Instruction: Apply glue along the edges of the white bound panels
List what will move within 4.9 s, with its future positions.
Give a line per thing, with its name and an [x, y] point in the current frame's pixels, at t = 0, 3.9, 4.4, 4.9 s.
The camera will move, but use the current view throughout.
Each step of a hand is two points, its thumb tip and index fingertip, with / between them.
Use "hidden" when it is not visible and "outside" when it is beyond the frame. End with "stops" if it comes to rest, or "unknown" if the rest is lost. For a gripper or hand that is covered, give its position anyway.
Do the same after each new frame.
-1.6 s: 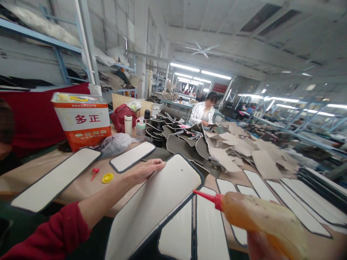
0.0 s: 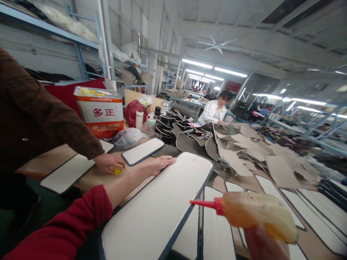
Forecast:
glue squeeze bottle with red nozzle: [255, 212] hidden hidden [274, 221]
white panel with dark bound edge: [160, 206] hidden hidden [183, 182]

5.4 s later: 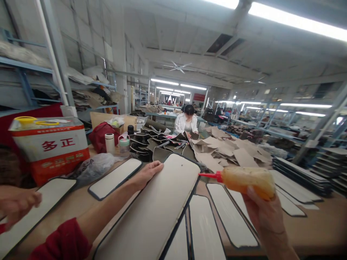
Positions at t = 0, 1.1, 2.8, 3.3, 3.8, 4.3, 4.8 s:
glue squeeze bottle with red nozzle: [245, 181] [235, 219] [194, 197] [213, 200] [237, 205] [231, 184] [231, 188]
white panel with dark bound edge: [155, 209] [153, 200] [171, 182] [163, 198] [147, 200] [133, 222] [130, 230]
left hand: [167, 165]/[161, 170] [154, 158]/[148, 163] [157, 206]/[161, 202] [174, 181]/[174, 167] [162, 180]/[169, 169] [146, 198]/[162, 186] [142, 204]/[160, 191]
right hand: [245, 184]/[254, 172] [232, 226]/[228, 208] [200, 199]/[197, 193] unknown

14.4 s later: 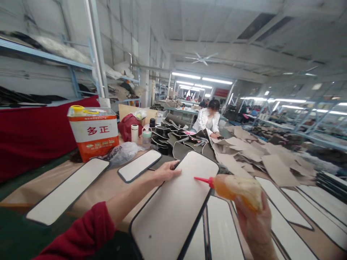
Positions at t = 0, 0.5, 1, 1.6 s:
glue squeeze bottle with red nozzle: [236, 190] [220, 221] [210, 208] [211, 185]
white panel with dark bound edge: [175, 202] [176, 203] [169, 201] [157, 192]
left hand: [185, 174]/[188, 166] [183, 181]/[189, 165] [176, 178]/[184, 163] [161, 171]/[169, 160]
right hand: [234, 192]/[250, 180] [226, 215]/[238, 201] [210, 210]/[221, 195] [208, 188]/[219, 182]

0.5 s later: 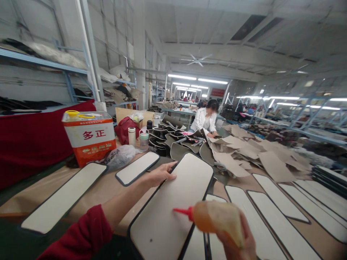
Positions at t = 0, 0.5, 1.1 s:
glue squeeze bottle with red nozzle: [216, 219] [206, 207] [207, 184]
white panel with dark bound edge: [173, 204] [167, 201] [154, 194]
left hand: [179, 181]/[186, 165] [173, 179]/[180, 163] [158, 172]/[166, 162]
right hand: [221, 212]/[233, 199] [206, 208]/[217, 193] [203, 187]/[215, 181]

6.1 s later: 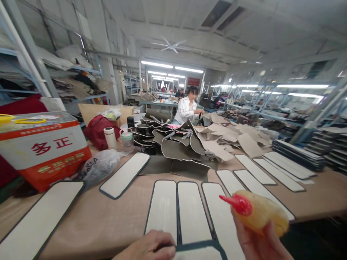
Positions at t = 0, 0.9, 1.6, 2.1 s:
glue squeeze bottle with red nozzle: [258, 212] [310, 228] [298, 238] outside
white panel with dark bound edge: [198, 253] outside outside outside
right hand: [265, 209]/[254, 201] [312, 233]/[295, 202] [328, 252]/[272, 192] outside/[282, 201]

